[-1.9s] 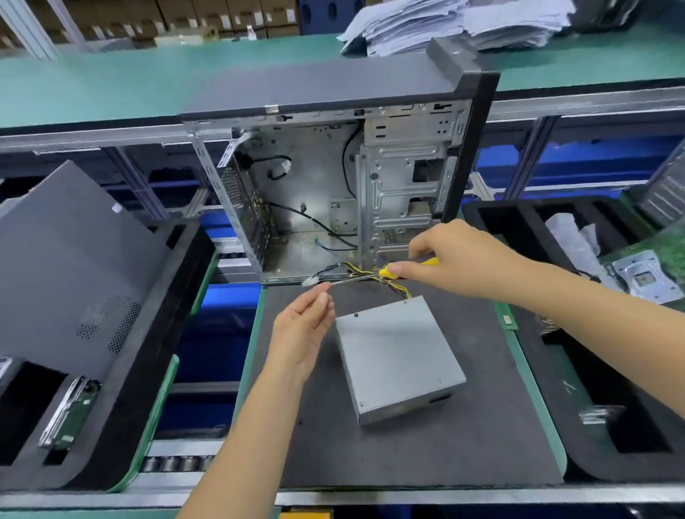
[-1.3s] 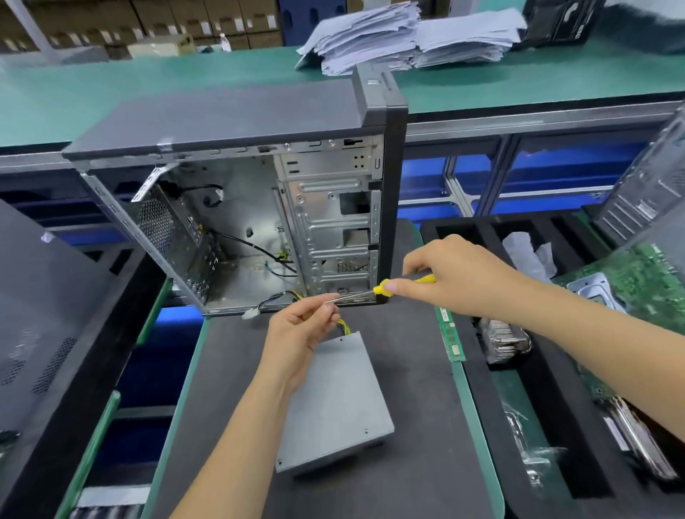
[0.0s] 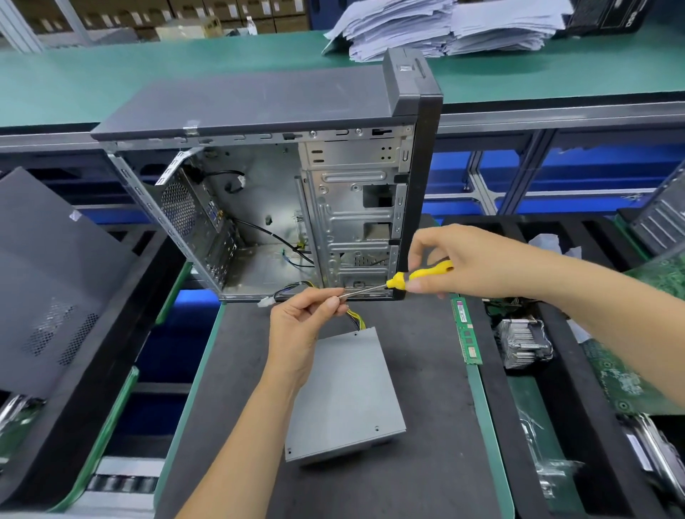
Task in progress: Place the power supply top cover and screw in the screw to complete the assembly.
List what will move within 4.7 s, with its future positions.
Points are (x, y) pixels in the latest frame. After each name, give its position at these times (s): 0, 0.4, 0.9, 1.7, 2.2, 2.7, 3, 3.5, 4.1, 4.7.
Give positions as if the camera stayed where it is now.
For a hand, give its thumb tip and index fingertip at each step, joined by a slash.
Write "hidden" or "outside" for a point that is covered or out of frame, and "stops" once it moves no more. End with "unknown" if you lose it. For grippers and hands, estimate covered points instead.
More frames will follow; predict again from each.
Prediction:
yellow-handled screwdriver: (400, 280) (391, 275) (399, 296) (381, 305) (363, 307) (365, 304) (354, 306) (347, 308) (345, 295) (349, 315)
small screw: (339, 296) (337, 296) (359, 326) (356, 333) (359, 332) (357, 332) (357, 332) (354, 334) stops
left hand: (336, 300)/(341, 289) (332, 300)/(338, 286) (358, 349)/(354, 321) (362, 346)/(360, 331) (354, 335)/(359, 329) (351, 334)/(358, 331) (351, 333)/(356, 331) (349, 334)/(359, 326) (358, 305)/(351, 290) (352, 314)/(353, 304)
right hand: (399, 286)/(414, 277) (386, 256)/(408, 276) (389, 287)/(414, 288) (366, 300)/(391, 290) (339, 304)/(358, 283) (345, 298)/(365, 271) (352, 269)/(357, 275) (343, 275)/(332, 276) (323, 262)/(333, 265) (346, 283)/(345, 283)

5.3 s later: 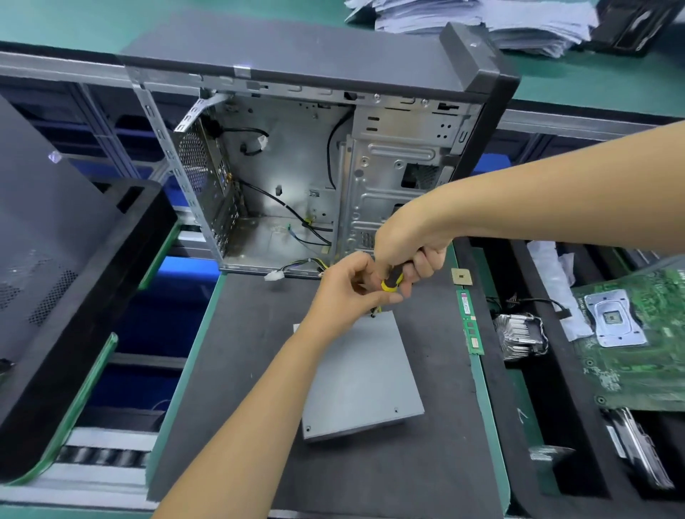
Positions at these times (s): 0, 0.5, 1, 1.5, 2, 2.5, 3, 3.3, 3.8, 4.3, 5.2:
yellow-handled screwdriver: (391, 284) (383, 284) (376, 298) (398, 294) (396, 292) (376, 289) (393, 289) (357, 297) (341, 332) (338, 366) (342, 353)
small screw: (226, 430) (226, 430) (226, 430) (226, 430) (226, 430) (226, 430) (226, 430) (226, 430) (226, 430) (263, 354) (264, 343)
left hand: (397, 302)/(376, 289) (383, 352)/(371, 317) (383, 332)/(372, 311) (377, 333)/(364, 306) (320, 327)/(328, 323) (319, 324)/(332, 320) (322, 324)/(336, 320) (264, 383)/(258, 371) (230, 429)/(222, 435) (268, 371)/(265, 356) (261, 343)/(270, 335)
right hand: (384, 281)/(406, 286) (393, 262)/(400, 261) (390, 261)/(382, 270) (416, 309)/(430, 293) (403, 285)/(422, 291) (397, 246)/(398, 257) (392, 283)/(407, 305) (356, 289)/(369, 314) (337, 325)/(348, 353) (338, 365)/(348, 387) (341, 351)/(350, 373)

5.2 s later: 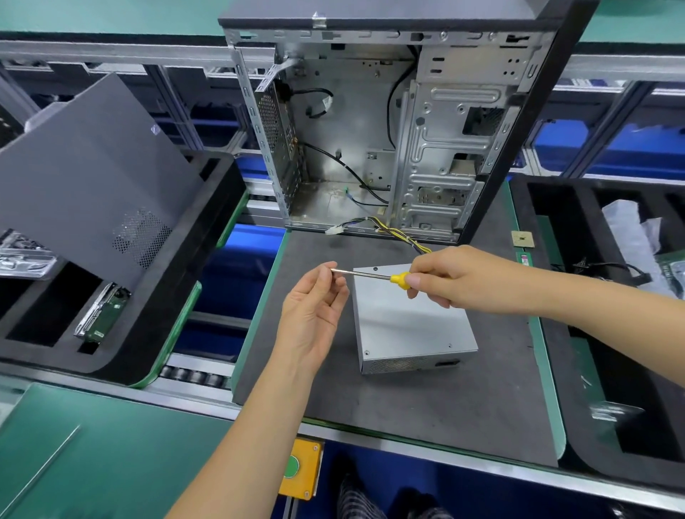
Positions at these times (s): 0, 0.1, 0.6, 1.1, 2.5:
yellow-handled screwdriver: (401, 279) (402, 279) (405, 278) (392, 274) (421, 331)
small screw: (332, 270) (332, 269) (337, 274) (328, 272) (365, 357)
left hand: (329, 271)/(337, 264) (328, 269)/(336, 262) (329, 274)/(338, 268) (321, 272)/(333, 264) (375, 361)/(375, 310)
right hand: (401, 276)/(409, 298) (402, 275)/(410, 297) (399, 290)/(404, 286) (389, 276)/(404, 290) (415, 334)/(437, 329)

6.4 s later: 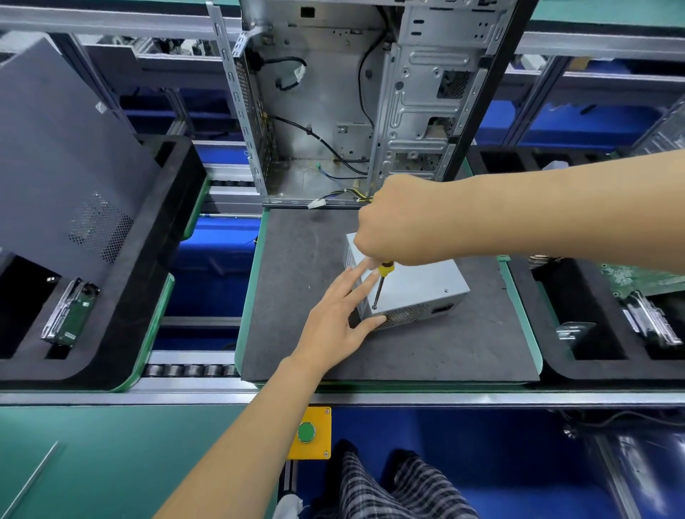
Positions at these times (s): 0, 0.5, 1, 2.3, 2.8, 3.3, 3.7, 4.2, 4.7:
yellow-handled screwdriver: hidden hidden (379, 282) (411, 254) (395, 251) (491, 229) (532, 217) (535, 205) (532, 199)
small screw: hidden hidden hidden hidden hidden (416, 222) (454, 212) (457, 199) (447, 205)
left hand: (382, 316)/(378, 268) (384, 317)/(380, 268) (375, 312)/(387, 282) (362, 311)/(354, 312) (315, 316)/(312, 316) (410, 222)/(418, 217) (451, 211)/(452, 206) (454, 203)/(460, 197) (441, 209)/(448, 204)

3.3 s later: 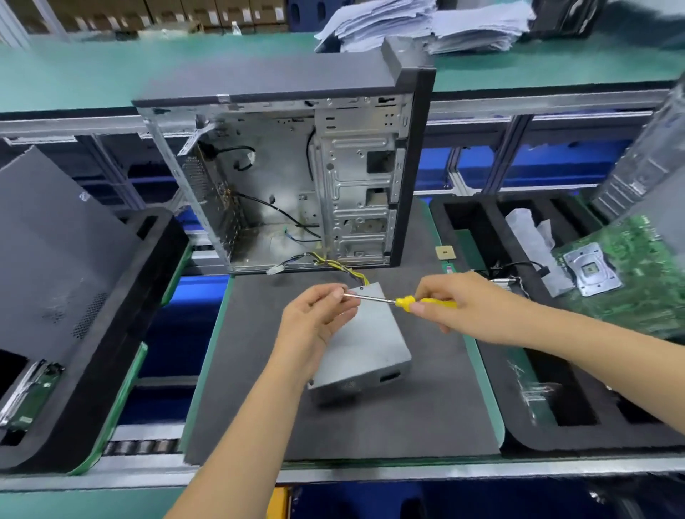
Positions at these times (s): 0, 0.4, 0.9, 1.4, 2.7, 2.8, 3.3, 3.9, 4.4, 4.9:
yellow-handled screwdriver: (407, 303) (451, 286) (451, 274) (447, 270) (433, 324) (433, 324) (414, 320) (399, 321) (397, 328) (396, 327)
small screw: (345, 294) (380, 282) (378, 271) (373, 277) (391, 358) (391, 358) (393, 355) (389, 357) stops
left hand: (339, 295)/(346, 290) (377, 282)/(380, 276) (377, 275)/(382, 269) (369, 280)/(374, 275) (382, 377)/(360, 291) (382, 378)/(360, 291) (390, 355)/(363, 290) (386, 358)/(385, 356) (399, 356)/(404, 344) (395, 346)/(391, 346)
right hand: (408, 305)/(419, 315) (454, 287)/(463, 297) (454, 274)/(462, 288) (449, 264)/(455, 283) (423, 325)/(459, 316) (422, 325)/(459, 317) (406, 322)/(420, 304) (374, 305)/(397, 290) (375, 296)/(397, 290) (392, 296)/(394, 293)

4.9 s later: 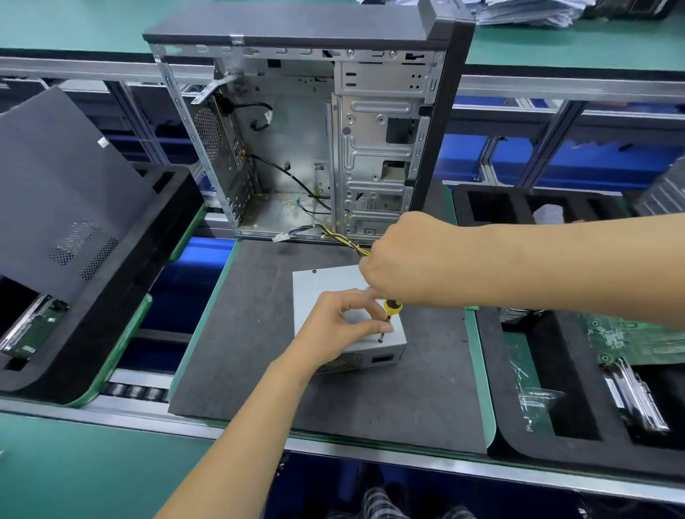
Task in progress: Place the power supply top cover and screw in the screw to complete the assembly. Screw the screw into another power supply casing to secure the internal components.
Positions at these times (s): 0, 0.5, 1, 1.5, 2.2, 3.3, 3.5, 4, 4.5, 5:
yellow-handled screwdriver: (393, 307) (384, 306) (388, 313) (394, 300) (389, 311) (403, 306) (360, 279) (273, 323) (251, 436) (263, 458)
left hand: (390, 327)/(385, 326) (392, 322)/(392, 317) (401, 319)/(398, 309) (403, 325)/(398, 299) (394, 313)/(401, 303) (395, 307)/(411, 308) (352, 278)/(361, 265) (235, 368)/(243, 369) (237, 478)/(194, 482) (236, 478)/(204, 478)
right hand: (393, 273)/(395, 269) (376, 270)/(389, 261) (395, 276)/(400, 280) (391, 290)/(410, 299) (388, 278)/(390, 269) (395, 267)/(417, 266) (376, 273)/(370, 271) (273, 332)/(288, 348) (242, 440)/(259, 469) (252, 467)/(276, 487)

